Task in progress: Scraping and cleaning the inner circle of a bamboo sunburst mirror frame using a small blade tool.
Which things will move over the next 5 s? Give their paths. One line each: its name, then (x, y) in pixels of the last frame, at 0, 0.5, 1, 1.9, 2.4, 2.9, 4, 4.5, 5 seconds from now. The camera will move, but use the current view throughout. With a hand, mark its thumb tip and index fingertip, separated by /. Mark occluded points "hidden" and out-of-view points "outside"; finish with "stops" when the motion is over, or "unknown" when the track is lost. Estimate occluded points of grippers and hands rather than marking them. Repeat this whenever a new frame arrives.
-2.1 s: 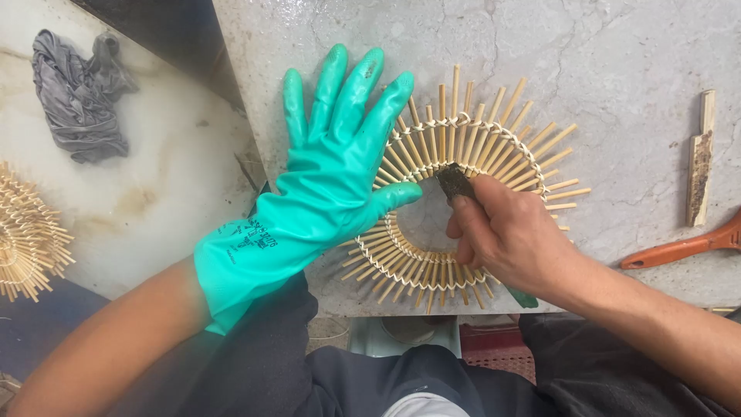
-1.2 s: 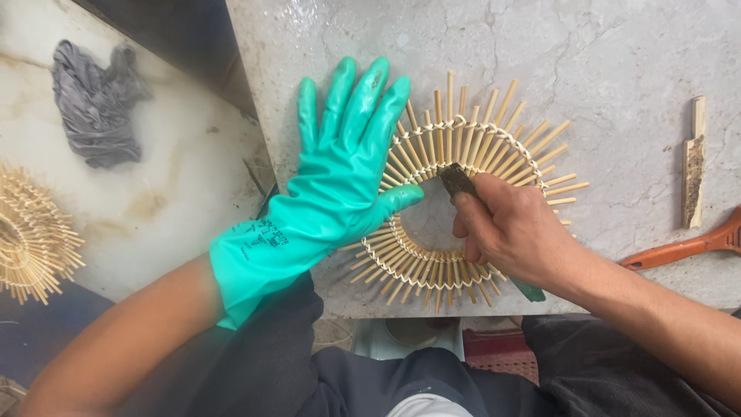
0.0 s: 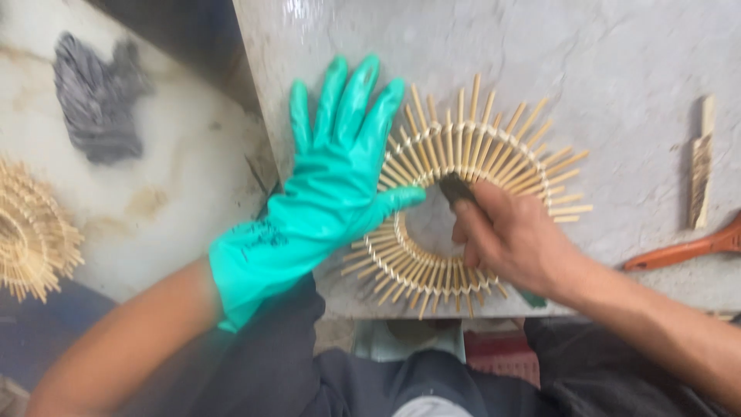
left hand: (417, 200)/(393, 84) (418, 201)/(395, 76) (416, 201)/(428, 93) (409, 198)/(426, 100) (408, 211)/(379, 80) (411, 202)/(412, 95) (413, 204)/(394, 93) (414, 202)/(383, 97) (414, 208)/(382, 79)
right hand: (464, 207)/(461, 213) (462, 210)/(465, 225) (461, 206)/(467, 225) (464, 208)/(466, 221) (474, 212)/(474, 225) (461, 209)/(464, 226) (457, 212)/(459, 227) (453, 214)/(461, 228) (469, 212)/(470, 229)

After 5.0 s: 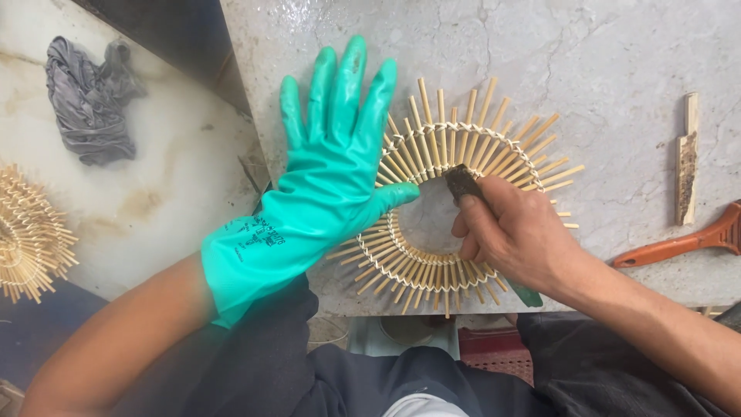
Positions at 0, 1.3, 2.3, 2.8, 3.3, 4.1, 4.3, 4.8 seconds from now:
small green-handled blade tool: (465, 186) (457, 189) (452, 204) (464, 200) (458, 191) stops
left hand: (413, 199)/(384, 68) (415, 200)/(400, 89) (412, 207)/(381, 86) (412, 204)/(380, 87) (413, 203)/(389, 97) (413, 202)/(394, 89) (412, 205)/(385, 85) (414, 205)/(392, 91)
right hand: (467, 203)/(468, 221) (459, 203)/(465, 226) (460, 218)/(460, 221) (467, 218)/(476, 201) (461, 204)/(462, 218) (455, 202)/(459, 223) (456, 204)/(461, 224) (455, 201)/(456, 219)

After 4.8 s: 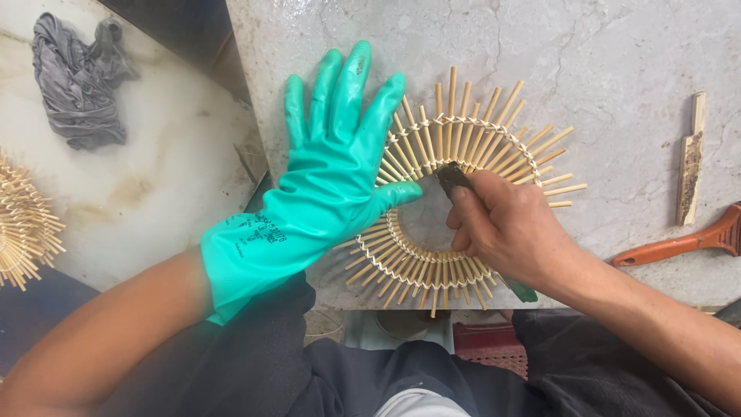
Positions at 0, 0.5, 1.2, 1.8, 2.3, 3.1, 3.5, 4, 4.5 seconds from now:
small green-handled blade tool: (455, 182) (448, 181) (448, 183) (445, 183) (463, 208) (444, 189) (446, 190) (446, 185) (457, 176)
left hand: (415, 198)/(395, 79) (413, 198)/(397, 80) (407, 200)/(405, 99) (407, 199)/(408, 100) (402, 213)/(383, 80) (411, 200)/(402, 87) (412, 204)/(394, 90) (409, 195)/(403, 68) (402, 205)/(375, 78)
right hand: (457, 194)/(458, 212) (450, 195)/(452, 213) (449, 195)/(451, 219) (446, 195)/(447, 210) (470, 227)/(475, 221) (439, 199)/(442, 221) (442, 202)/(445, 217) (443, 197)/(445, 214) (455, 192)/(457, 199)

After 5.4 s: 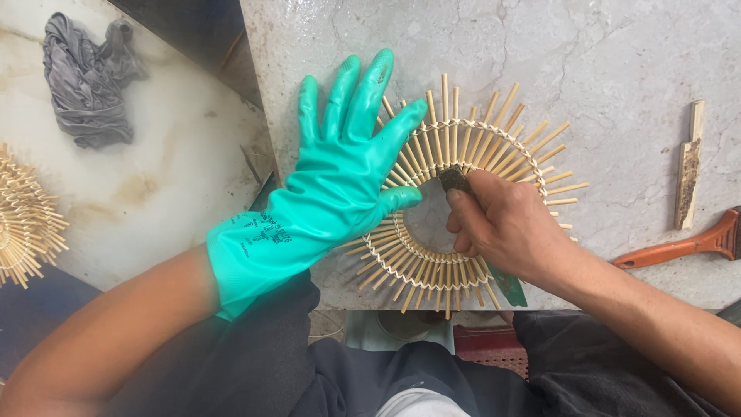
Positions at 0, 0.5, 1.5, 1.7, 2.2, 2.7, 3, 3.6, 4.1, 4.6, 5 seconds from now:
small green-handled blade tool: (456, 184) (463, 186) (468, 184) (464, 183) (465, 182) (462, 233) (466, 192) (456, 201) (601, 265) (506, 263) (492, 271)
bamboo sunburst mirror frame: (449, 203) (452, 204) (455, 204) (454, 202) (450, 201) (452, 203) (451, 203) (451, 207) (512, 237) (550, 209) (494, 204)
left hand: (415, 201)/(419, 106) (419, 204)/(394, 82) (421, 204)/(427, 71) (422, 202)/(434, 79) (419, 199)/(435, 82) (412, 208)/(400, 64) (416, 197)/(406, 72) (420, 202)/(405, 83) (318, 233)/(270, 62) (472, 263)/(436, 121) (467, 216)/(415, 103)
right hand: (455, 197)/(459, 214) (464, 196)/(464, 208) (467, 197)/(469, 212) (464, 196)/(466, 214) (464, 194)/(469, 209) (471, 247)/(483, 240) (468, 207)/(474, 217) (462, 216)/(464, 218) (620, 286)/(629, 269) (515, 277)/(515, 263) (490, 285)/(485, 273)

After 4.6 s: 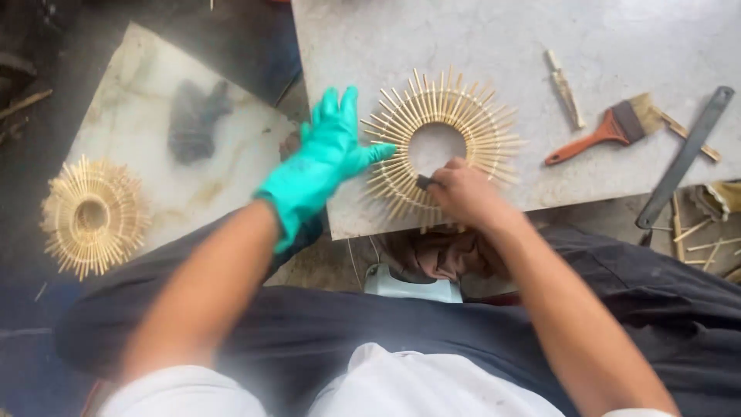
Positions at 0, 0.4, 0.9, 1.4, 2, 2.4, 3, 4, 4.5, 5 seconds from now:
small green-handled blade tool: (426, 183) (415, 183) (431, 161) (419, 155) (419, 152) (425, 156) (416, 158) (418, 155) (421, 155) (412, 149)
bamboo sunburst mirror frame: (439, 146) (422, 174) (419, 178) (418, 177) (419, 179) (424, 179) (420, 180) (418, 178) (414, 169) (416, 171)
left hand: (391, 159)/(351, 89) (396, 163)/(349, 103) (394, 172)/(353, 104) (403, 160)/(397, 95) (405, 159)/(403, 97) (403, 166)/(379, 96) (399, 165)/(387, 95) (397, 163)/(404, 110) (391, 160)/(370, 91) (392, 160)/(379, 94)
right hand: (432, 187)/(435, 186) (415, 189)/(415, 191) (429, 167)/(435, 178) (416, 159)/(417, 173) (416, 157)/(415, 174) (422, 161)/(421, 170) (413, 163)/(414, 175) (414, 160)/(414, 174) (420, 161)/(428, 169) (408, 153)/(412, 169)

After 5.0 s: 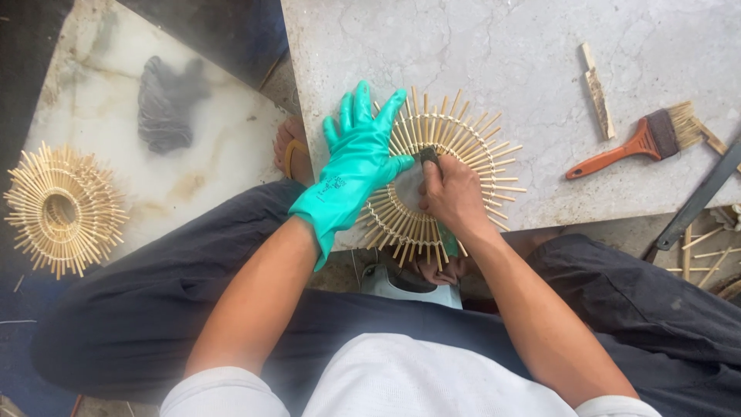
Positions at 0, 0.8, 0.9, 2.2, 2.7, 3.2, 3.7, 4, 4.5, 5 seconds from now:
small green-handled blade tool: (430, 158) (425, 160) (424, 161) (429, 158) (431, 165) (434, 162) (426, 178) (433, 165) stops
left hand: (407, 168)/(399, 94) (403, 174)/(406, 99) (403, 174)/(406, 100) (405, 172)/(397, 100) (406, 171)/(379, 93) (411, 176)/(400, 100) (410, 170)/(391, 95) (410, 175)/(383, 92) (409, 170)/(388, 94) (408, 171)/(389, 98)
right hand: (426, 163)/(428, 179) (421, 166)/(421, 183) (421, 167)/(420, 182) (426, 164)/(426, 176) (429, 172)/(436, 179) (431, 169)/(429, 178) (428, 183)/(434, 183) (435, 169)/(437, 180) (426, 167)/(427, 183) (428, 167)/(427, 179)

